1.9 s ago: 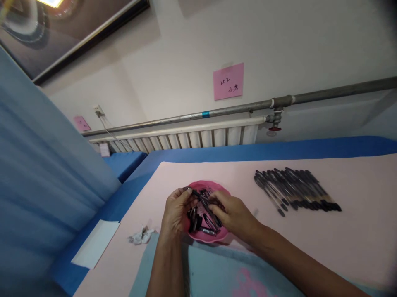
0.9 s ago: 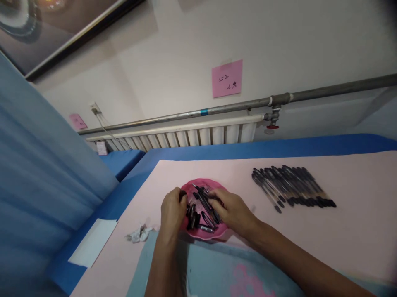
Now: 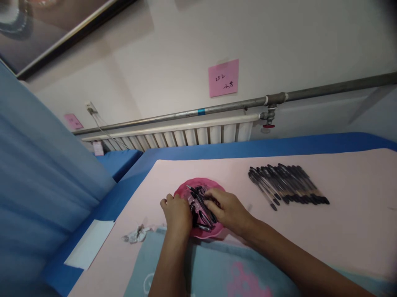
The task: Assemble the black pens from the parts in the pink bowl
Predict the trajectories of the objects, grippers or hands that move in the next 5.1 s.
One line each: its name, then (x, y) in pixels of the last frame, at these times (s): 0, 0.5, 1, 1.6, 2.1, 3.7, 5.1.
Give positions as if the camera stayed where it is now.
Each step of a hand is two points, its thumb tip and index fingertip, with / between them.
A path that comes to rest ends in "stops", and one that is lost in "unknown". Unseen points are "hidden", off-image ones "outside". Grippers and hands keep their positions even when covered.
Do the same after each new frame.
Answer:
black pen with clear body: (202, 196) (204, 189) (220, 177) (219, 180) stops
left hand: (185, 203)/(190, 206) (185, 200)/(187, 202) (200, 197)/(198, 192) (204, 200)/(202, 194) (207, 201)/(204, 197) (210, 199)/(208, 197) (195, 211)/(196, 208)
right hand: (208, 201)/(204, 202) (207, 194)/(203, 192) (217, 179)/(218, 182) (216, 182)/(216, 182) (213, 184)/(215, 183) (211, 190)/(212, 189) (215, 185)/(219, 187)

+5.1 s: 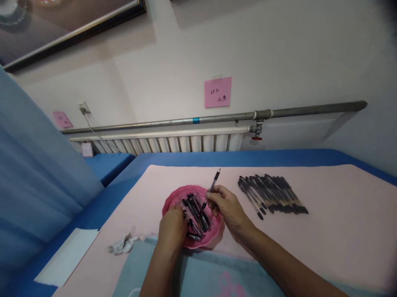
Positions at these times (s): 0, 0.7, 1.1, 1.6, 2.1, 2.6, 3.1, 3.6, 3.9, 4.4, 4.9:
black pen with clear body: (212, 188) (206, 191) (198, 194) (199, 194) (198, 193) (200, 195) (204, 203) (210, 206) (214, 209) (212, 206) (208, 219)
black and clear pen cap: hidden (180, 202) (174, 192) (171, 194) (165, 198) (163, 195) (162, 196) (167, 202) (173, 198) (174, 196) (188, 202)
left hand: (186, 218)/(187, 215) (189, 205)/(189, 202) (177, 193)/(178, 188) (174, 196)/(174, 191) (164, 197)/(165, 193) (160, 193)/(162, 191) (159, 189)/(163, 193) (167, 190)/(165, 198) (170, 192)/(173, 196) (179, 198)/(178, 190) (188, 205)/(190, 209)
right hand: (206, 193)/(210, 194) (203, 197)/(202, 198) (204, 197)/(197, 192) (205, 197)/(199, 190) (205, 196)/(198, 190) (205, 198)/(200, 198) (211, 206)/(206, 210) (213, 207)/(209, 208) (216, 209)/(211, 207) (215, 206)/(210, 204) (209, 204)/(204, 193)

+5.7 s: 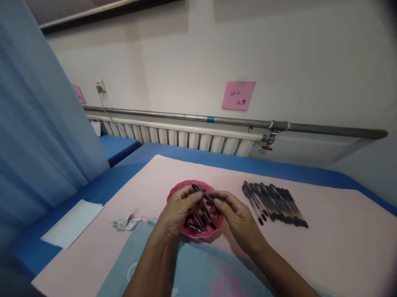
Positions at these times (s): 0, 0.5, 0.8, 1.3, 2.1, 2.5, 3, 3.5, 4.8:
black pen with clear body: (211, 206) (217, 207) (208, 212) (217, 192) (318, 285) (315, 292) (306, 291) (322, 286) outside
black and clear pen cap: (200, 192) (174, 185) (176, 185) (185, 188) (267, 296) outside outside (238, 284) outside
small black pen end piece: (195, 188) (165, 179) (168, 180) (176, 185) hidden hidden hidden (240, 265) (261, 295)
left hand: (201, 192)/(202, 191) (174, 178)/(173, 182) (177, 179)/(175, 183) (187, 188)/(186, 187) outside outside outside (243, 251)/(241, 263) outside/(262, 291)
right hand: (216, 199)/(210, 194) (215, 206)/(208, 207) (209, 210)/(208, 219) (216, 202)/(213, 194) (300, 287)/(297, 287) (296, 293)/(293, 295) (293, 295)/(288, 291) (300, 286)/(293, 286) outside

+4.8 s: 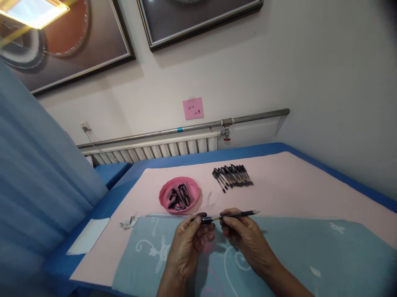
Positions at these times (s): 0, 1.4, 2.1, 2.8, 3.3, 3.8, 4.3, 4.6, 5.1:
black pen with clear body: (234, 215) (222, 233) (220, 238) (217, 238) (214, 240) (215, 236) (211, 237) (220, 240) (217, 208)
black and clear pen cap: (206, 221) (199, 224) (200, 226) (201, 229) (198, 228) (198, 227) (196, 228) (162, 217) (190, 207)
small black pen end piece: (201, 215) (196, 219) (198, 222) (199, 224) (197, 224) (196, 223) (195, 224) (158, 214) (183, 202)
left hand: (203, 216)/(204, 215) (201, 222)/(203, 221) (202, 225)/(204, 224) (203, 228)/(206, 228) (203, 225)/(204, 226) (201, 224)/(202, 225) (201, 223)/(203, 227) (168, 212)/(167, 216) (188, 200)/(188, 204)
right hand: (224, 215)/(222, 216) (226, 238)/(216, 233) (219, 241)/(216, 243) (214, 240)/(213, 245) (212, 240)/(211, 242) (212, 238)/(213, 242) (209, 238)/(205, 244) (218, 243)/(219, 251) (214, 207)/(217, 215)

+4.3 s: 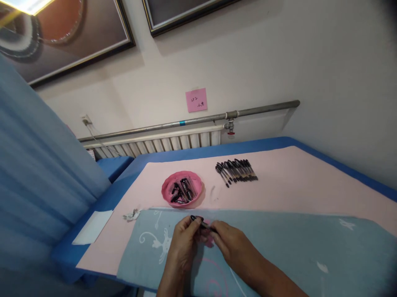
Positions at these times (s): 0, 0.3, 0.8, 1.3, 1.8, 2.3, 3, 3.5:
black pen with clear body: (215, 231) (223, 234) (221, 203) (227, 196) (229, 186) (230, 180) (211, 195) (213, 198)
black and clear pen cap: (200, 222) (164, 211) (194, 201) (212, 185) (209, 186) (204, 183) (202, 186) (207, 191)
small black pen end piece: (198, 218) (161, 207) (186, 196) (208, 178) (206, 180) (199, 176) (196, 175) (202, 180)
left hand: (205, 218)/(206, 221) (171, 206)/(170, 210) (191, 194)/(191, 198) (214, 177)/(212, 182) (208, 180)/(207, 183) (202, 175)/(202, 177) (198, 175)/(199, 177) (206, 180)/(208, 182)
right hand: (213, 232)/(208, 238) (221, 237)/(223, 245) (218, 202)/(221, 210) (219, 187)/(221, 193) (218, 185)/(215, 181) (225, 177)/(224, 184) (214, 199)/(222, 208) (212, 200)/(220, 207)

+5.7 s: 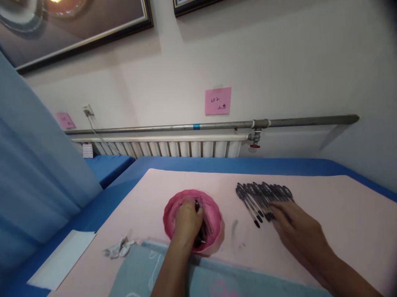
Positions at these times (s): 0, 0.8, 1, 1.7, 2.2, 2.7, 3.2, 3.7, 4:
small black pen end piece: hidden hidden hidden hidden hidden (207, 211) (173, 189) (167, 189) (166, 190)
clear empty pen barrel: hidden hidden hidden (202, 203) (206, 199) (227, 187) (202, 204) (196, 211) (196, 213)
thin black ink refill: hidden hidden hidden hidden hidden (208, 207) (176, 192) (171, 192) (171, 193)
left hand: (202, 206)/(202, 209) (195, 210)/(191, 210) (196, 215)/(195, 215) (204, 213)/(196, 208) (194, 214)/(195, 214) (207, 214)/(210, 213) (178, 192)/(175, 190) (172, 190)/(169, 189) (173, 191)/(169, 188)
right hand: (276, 207)/(269, 206) (205, 221)/(201, 220) (206, 220)/(203, 216) (212, 212)/(205, 209) (212, 209)/(205, 203) (222, 190)/(225, 189) (207, 211)/(201, 211) (206, 220)/(199, 223) (208, 221)/(197, 222)

